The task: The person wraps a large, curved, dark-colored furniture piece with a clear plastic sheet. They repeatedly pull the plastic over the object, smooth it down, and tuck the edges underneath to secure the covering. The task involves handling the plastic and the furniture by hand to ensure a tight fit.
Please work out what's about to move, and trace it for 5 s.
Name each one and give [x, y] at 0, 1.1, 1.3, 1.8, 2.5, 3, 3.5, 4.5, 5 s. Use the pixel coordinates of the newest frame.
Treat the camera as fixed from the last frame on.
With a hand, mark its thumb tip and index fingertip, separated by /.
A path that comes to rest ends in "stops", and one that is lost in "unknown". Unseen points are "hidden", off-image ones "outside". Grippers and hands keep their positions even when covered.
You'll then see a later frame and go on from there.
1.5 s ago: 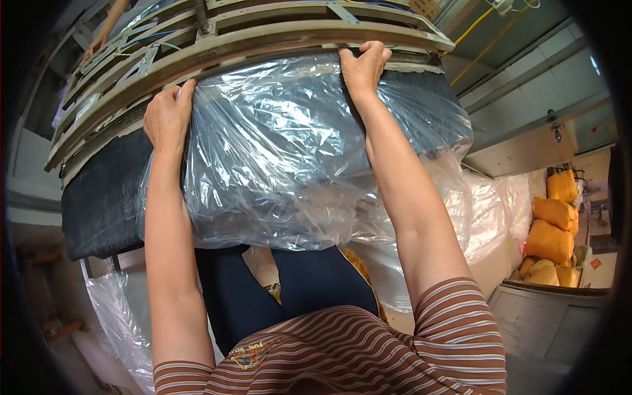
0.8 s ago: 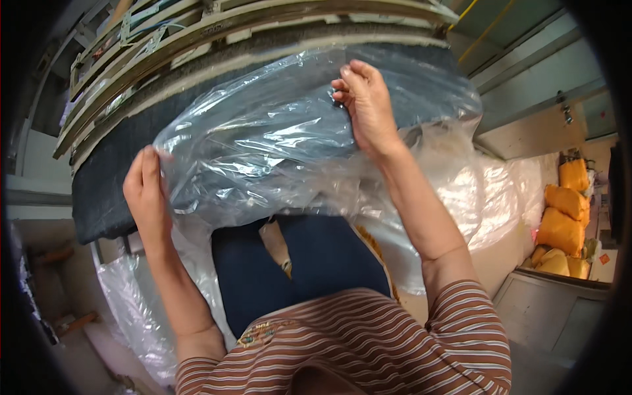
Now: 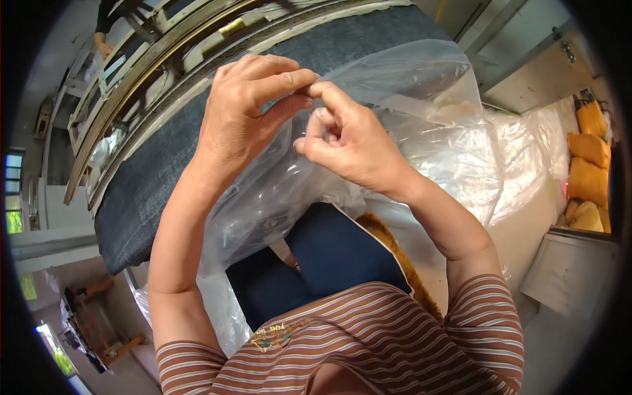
large clear plastic sheet: [331, 163] [350, 181] [328, 145] [307, 147] [223, 192] [155, 240] [261, 232] [294, 171] [290, 178]
left hand: [301, 100]/[302, 77] [90, 244]/[91, 245] [98, 245]/[98, 246] [94, 251]/[92, 252] [96, 212]/[98, 210] [94, 212]/[96, 212] [107, 201]/[110, 201] [99, 256]/[97, 256] [96, 306]/[96, 303]
right hand: [308, 144]/[305, 111] [515, 60]/[517, 62] outside [406, 16]/[409, 8] [135, 176]/[135, 174] [157, 288]/[173, 285] [589, 107]/[584, 91] [404, 29]/[404, 9] [361, 41]/[356, 27]

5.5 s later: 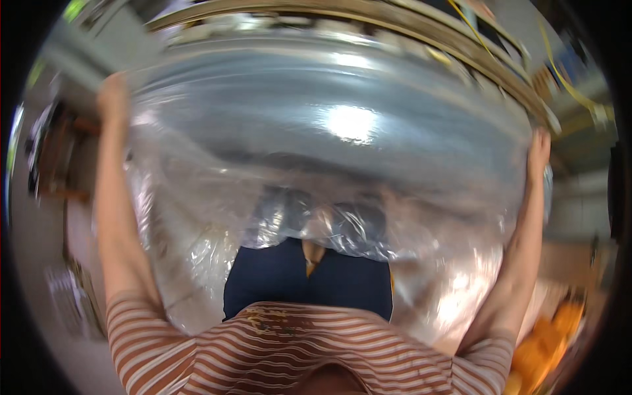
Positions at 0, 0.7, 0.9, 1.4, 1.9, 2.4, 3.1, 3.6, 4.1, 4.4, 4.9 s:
large clear plastic sheet: [321, 158] [298, 141] [291, 143] [355, 154] [306, 171] [234, 172] [331, 183] [338, 182] [302, 148] [305, 139] [301, 137]
left hand: [106, 90]/[108, 89] [164, 52]/[161, 56] [147, 63]/[150, 63] [112, 87]/[115, 86] [110, 77]/[109, 80] [89, 120]/[93, 121] [64, 161]/[67, 155] [62, 199]/[66, 190] [143, 77]/[143, 79] [168, 56]/[169, 57] [168, 52]/[166, 56]
right hand: [527, 124]/[526, 119] [526, 128]/[530, 133] [529, 128]/[527, 132] [523, 146]/[526, 148] [510, 177]/[514, 163] [503, 159]/[504, 148] [443, 131]/[447, 135] [439, 123]/[442, 119] [512, 119]/[514, 120] [510, 121]/[511, 122] [516, 121]/[521, 127]

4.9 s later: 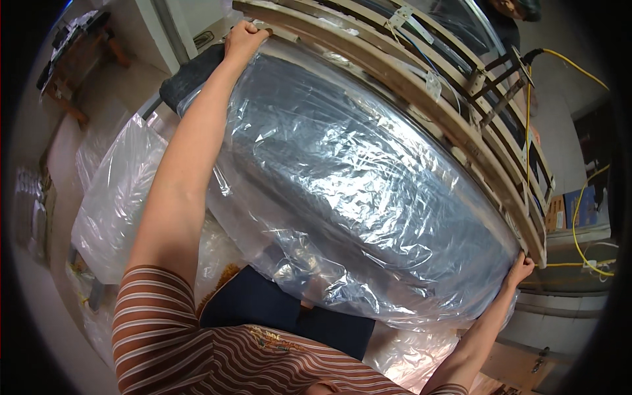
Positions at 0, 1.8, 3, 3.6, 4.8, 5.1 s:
large clear plastic sheet: [351, 197] [379, 258] [405, 288] [382, 230] [402, 225] [385, 232]
left hand: [261, 30]/[256, 33] [272, 60]/[281, 47] [174, 225]/[177, 221] [262, 55]/[262, 53] [244, 49]/[245, 54] [236, 99]/[236, 84]
right hand: [524, 253]/[525, 259] [480, 295]/[496, 286] [491, 258]/[497, 251] [513, 237]/[512, 237] [494, 248]/[494, 251] [486, 252]/[494, 254]

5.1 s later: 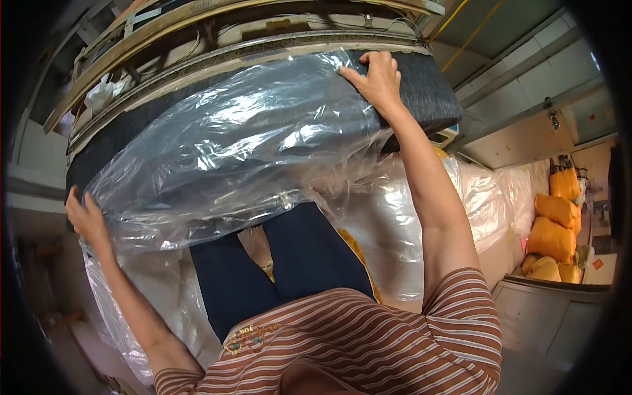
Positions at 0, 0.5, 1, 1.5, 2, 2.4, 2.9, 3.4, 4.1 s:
large clear plastic sheet: [247, 148] [225, 182] [179, 246] [221, 239] [280, 173] [271, 158] [283, 156] [279, 142] [278, 136]
clear plastic sheet: hidden hidden hidden hidden hidden hidden hidden [398, 214] [409, 223]
left hand: [85, 191]/[80, 184] [279, 200]/[277, 187] [71, 291]/[59, 272] [66, 238]/[58, 196] [50, 191]/[53, 189] [60, 195]/[59, 196] [153, 146]/[158, 128] [169, 115]/[168, 95] [164, 109]/[163, 91]
right hand: [349, 69]/[365, 62] [354, 82]/[358, 83] [256, 229]/[261, 215] [331, 230]/[331, 222] [497, 77]/[496, 73] [415, 72]/[425, 62] [401, 59]/[410, 49] [435, 150]/[433, 156] [426, 211]/[423, 207]

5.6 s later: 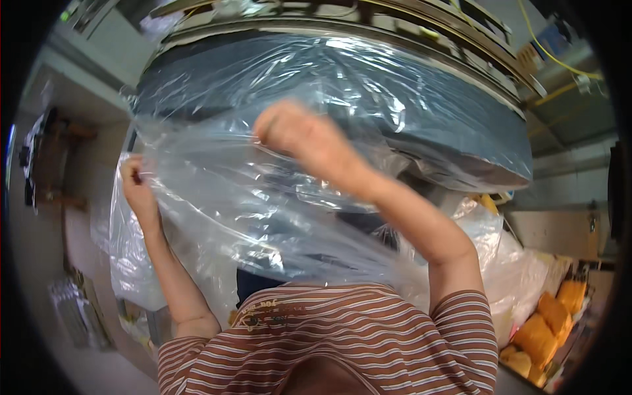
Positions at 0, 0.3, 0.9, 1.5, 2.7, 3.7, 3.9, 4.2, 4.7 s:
large clear plastic sheet: [341, 94] [341, 94] [341, 94] [265, 74] [204, 90] [203, 98] [284, 84] [355, 99] [422, 104]
clear plastic sheet: [272, 212] [292, 202] [296, 194] [279, 180] [243, 188] [245, 193] [250, 180] [305, 202] [384, 171]
left hand: [148, 167]/[145, 165] [199, 164]/[194, 142] [229, 66]/[228, 65] [213, 70]/[187, 62] [135, 115]/[133, 120] [131, 119]/[131, 117] [121, 96]/[122, 96] [143, 71]/[143, 70] [114, 81]/[114, 83]
right hand: [273, 143]/[265, 139] [338, 65]/[320, 72] [311, 92]/[307, 69] [307, 98]/[306, 68] [320, 96]/[323, 95] [320, 108]/[318, 101] [332, 168]/[341, 168] [438, 263]/[443, 262] [557, 137]/[563, 132]

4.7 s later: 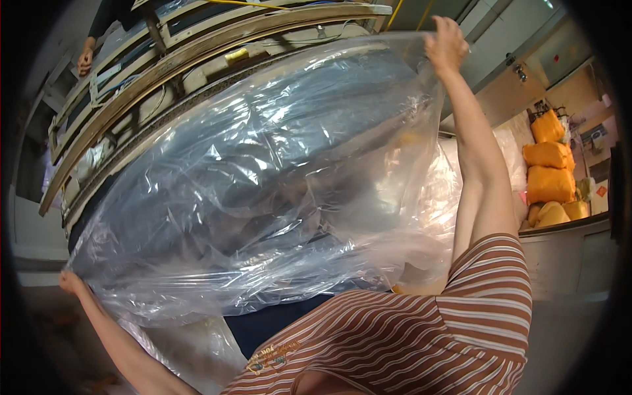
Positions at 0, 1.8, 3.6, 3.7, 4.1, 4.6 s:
large clear plastic sheet: [257, 148] [201, 200] [279, 169] [289, 163] [300, 157] [326, 157]
clear plastic sheet: [281, 217] [229, 248] [285, 235] [297, 231] [309, 227] [328, 221]
left hand: [60, 275]/[62, 275] [62, 263]/[63, 259] [63, 261]/[54, 258] [90, 226]/[86, 216] [119, 228]/[121, 231] [198, 214]/[194, 213]
right hand: [427, 39]/[431, 29] [378, 29]/[378, 27] [364, 92]/[370, 74] [369, 91]/[377, 73] [372, 86]/[382, 68] [381, 74]/[389, 65]

